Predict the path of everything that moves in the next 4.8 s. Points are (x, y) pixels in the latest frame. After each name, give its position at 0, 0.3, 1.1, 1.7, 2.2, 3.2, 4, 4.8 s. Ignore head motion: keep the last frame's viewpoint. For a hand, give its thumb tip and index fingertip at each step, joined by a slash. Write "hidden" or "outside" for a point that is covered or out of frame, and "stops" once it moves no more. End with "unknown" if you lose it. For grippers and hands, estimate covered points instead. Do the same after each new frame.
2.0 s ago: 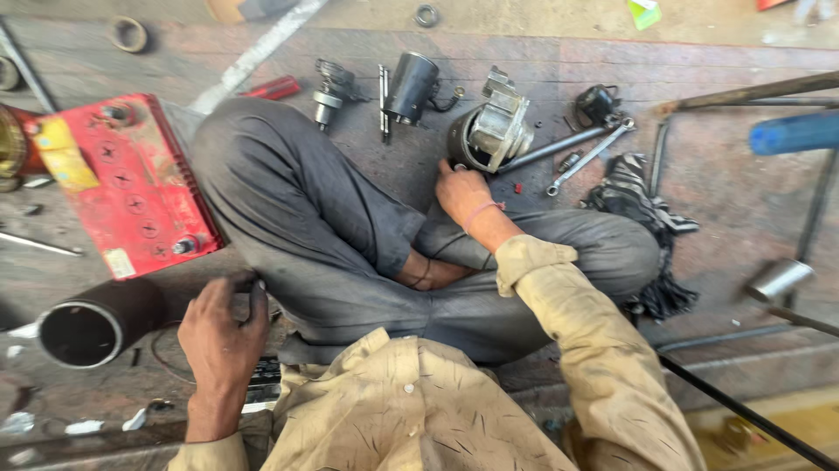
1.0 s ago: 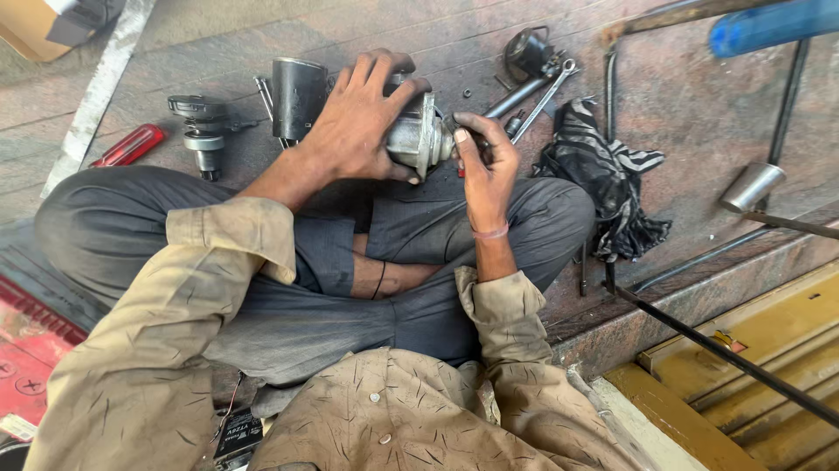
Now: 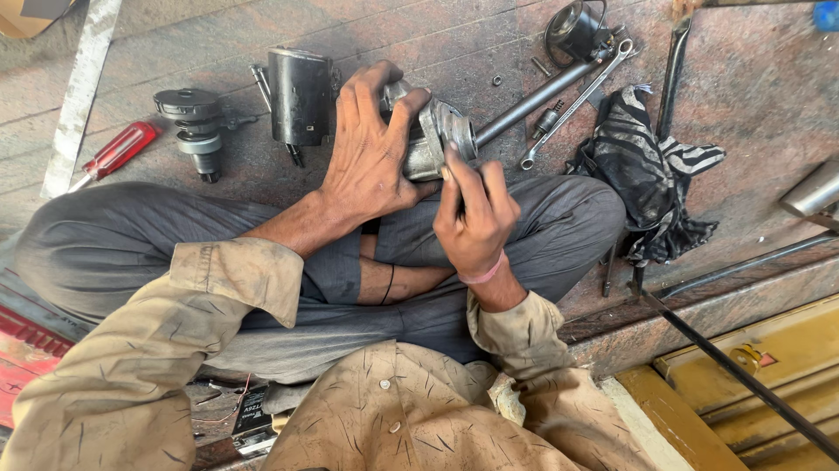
silver metal starter motor housing: (429, 136) (431, 136) (427, 133) (426, 137) (436, 156) (429, 165) (455, 156) (455, 152)
small dark folded sandpaper strip: (455, 177) (462, 188) (517, 148) (495, 165) (492, 164) (502, 171) (509, 146) (534, 120)
left hand: (434, 177)/(422, 91) (430, 180)/(423, 91) (432, 178)/(415, 84) (427, 182)/(399, 108) (427, 195)/(417, 126) (424, 196)/(439, 127) (443, 202)/(476, 108) (457, 204)/(476, 102)
right hand: (454, 175)/(451, 149) (459, 184)/(459, 163) (514, 163)/(518, 144) (498, 162)/(511, 148) (508, 161)/(516, 144) (487, 161)/(496, 153) (512, 147)/(513, 138) (532, 118)/(533, 110)

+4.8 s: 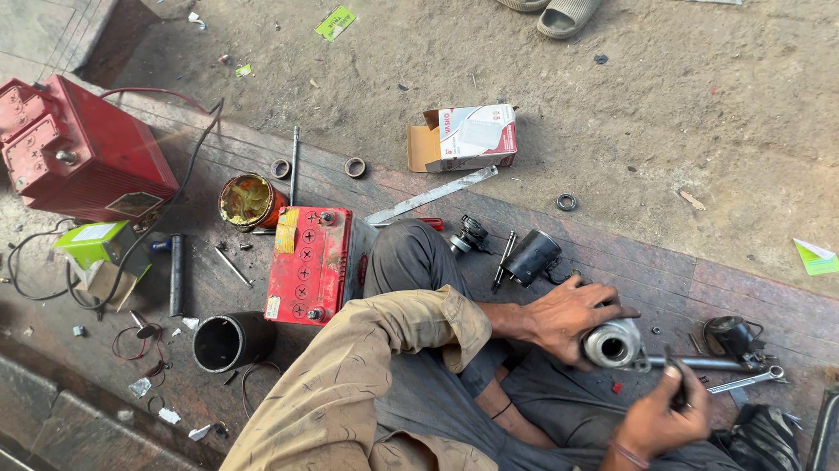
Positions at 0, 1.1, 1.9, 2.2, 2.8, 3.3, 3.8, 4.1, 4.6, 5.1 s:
silver metal starter motor housing: (611, 341) (625, 352) (602, 349) (602, 348) (599, 346) (598, 347) (598, 347) (597, 346) (592, 344) (589, 350)
small dark folded sandpaper strip: (675, 373) (671, 378) (634, 391) (629, 392) (623, 394) (617, 404) (612, 403) (628, 371) (632, 342) (628, 338)
left hand: (595, 379)/(648, 313) (605, 387)/(643, 318) (568, 377)/(614, 319) (569, 372)/(626, 321) (566, 373)/(623, 322) (564, 374)/(620, 321) (563, 373)/(622, 321) (560, 372)/(620, 320) (555, 371)/(618, 302) (551, 378)/(613, 298)
right hand: (674, 369)/(677, 365) (669, 373)/(674, 365) (634, 383)/(647, 369) (629, 386)/(644, 369) (624, 389)/(641, 373) (619, 398)/(638, 379) (611, 398)/(629, 378) (629, 374)/(641, 352) (634, 370)/(641, 339) (634, 362)/(632, 334)

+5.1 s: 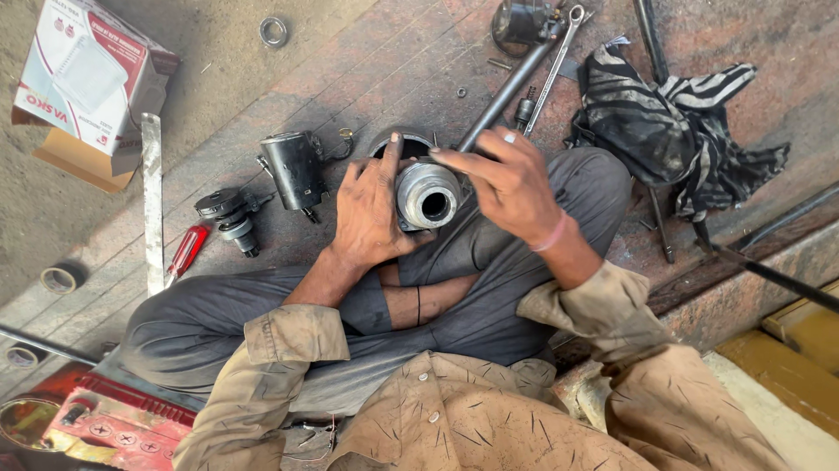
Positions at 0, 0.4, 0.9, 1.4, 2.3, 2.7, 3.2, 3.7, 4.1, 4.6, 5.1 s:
silver metal starter motor housing: (427, 195) (429, 196) (429, 189) (425, 184) (430, 178) (428, 180) (430, 180) (429, 179) (434, 180) stops
left hand: (430, 239)/(393, 135) (433, 237)/(393, 139) (432, 221)/(405, 158) (434, 220)/(397, 157) (437, 216)/(401, 151) stops
right hand: (465, 168)/(437, 154) (457, 166)/(428, 155) (464, 158)/(439, 147) (431, 160)/(405, 156) (440, 152)/(414, 147) (435, 152)/(411, 148) (454, 148)/(421, 143) (437, 156)/(408, 150) (451, 150)/(416, 146) (464, 149)/(426, 143) (441, 153)/(410, 153)

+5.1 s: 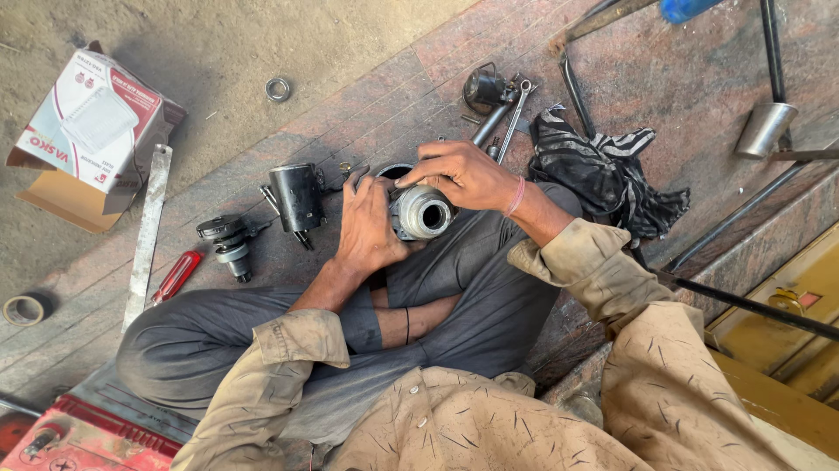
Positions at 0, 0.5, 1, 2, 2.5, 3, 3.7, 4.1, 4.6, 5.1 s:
silver metal starter motor housing: (422, 212) (422, 212) (427, 216) (434, 226) stops
small dark folded sandpaper strip: hidden (427, 181) (443, 181) (427, 192) (439, 188) (451, 185) (440, 196) (444, 193) (451, 192) (459, 182)
left hand: (421, 244)/(396, 182) (422, 249)/(392, 162) (426, 253)/(387, 158) (420, 252)/(401, 170) stops
right hand: (428, 184)/(402, 182) (444, 180)/(419, 175) (460, 174)/(439, 174) (461, 176)/(427, 189) (460, 177)/(429, 194) (477, 170)/(441, 183) (464, 190)/(431, 201) (462, 189)/(430, 196) (471, 194)/(433, 198) (461, 186)/(434, 189)

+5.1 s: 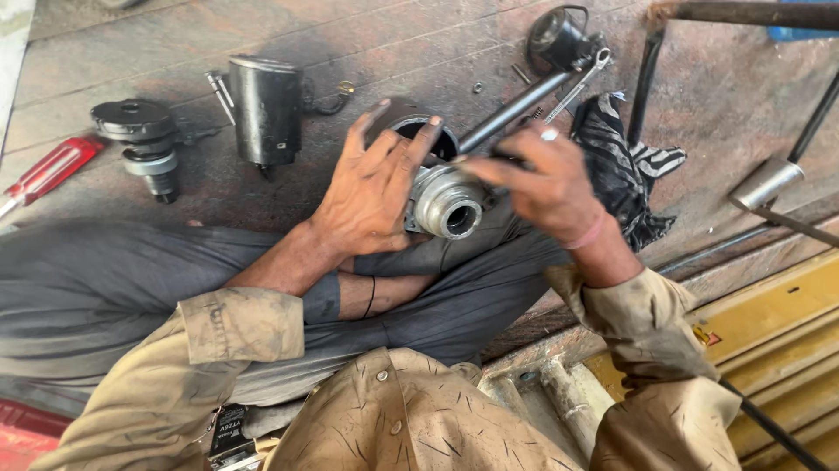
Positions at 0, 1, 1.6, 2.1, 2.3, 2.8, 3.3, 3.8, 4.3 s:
small dark folded sandpaper strip: (488, 161) (468, 169) (482, 166) (476, 169) (475, 166) (460, 167) (471, 138) (498, 151) (505, 207)
left hand: (419, 220)/(427, 117) (417, 228)/(432, 120) (436, 236)/(433, 124) stops
right hand: (486, 164)/(455, 159) (475, 173)/(446, 172) (480, 165)/(454, 164) (468, 170)/(440, 171) (463, 178)/(445, 177) (463, 178)/(429, 186) (484, 150)/(436, 165) (505, 160)/(471, 156) (510, 214)/(502, 187)

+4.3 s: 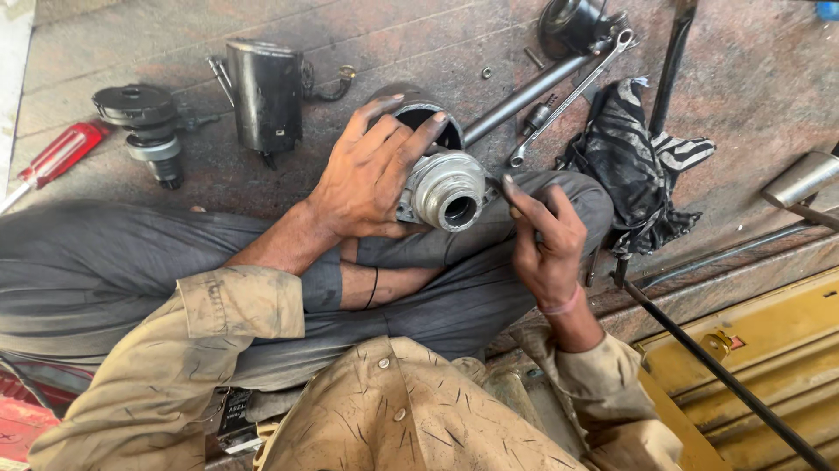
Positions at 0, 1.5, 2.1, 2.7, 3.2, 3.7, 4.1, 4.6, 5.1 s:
silver metal starter motor housing: (444, 190) (429, 180) (450, 181) (439, 179) (440, 172) (448, 157) (452, 160) (425, 132) (428, 148)
small dark folded sandpaper strip: (511, 199) (481, 168) (502, 160) (475, 222) (469, 221) (482, 189) (472, 194) (443, 203) (455, 210)
left hand: (434, 229)/(438, 115) (417, 218)/(421, 108) (452, 234)/(454, 92) (421, 232)/(431, 101) (426, 212)/(430, 96) (446, 198)/(423, 98) (435, 196)/(412, 129) (426, 179)/(398, 100) (426, 190)/(411, 115)
right hand: (517, 206)/(508, 178) (486, 188)/(484, 149) (500, 186)/(501, 151) (478, 226)/(491, 190) (469, 234)/(481, 203) (477, 197)/(503, 163) (459, 204)/(489, 173) (430, 221)/(459, 189) (444, 226)/(461, 199)

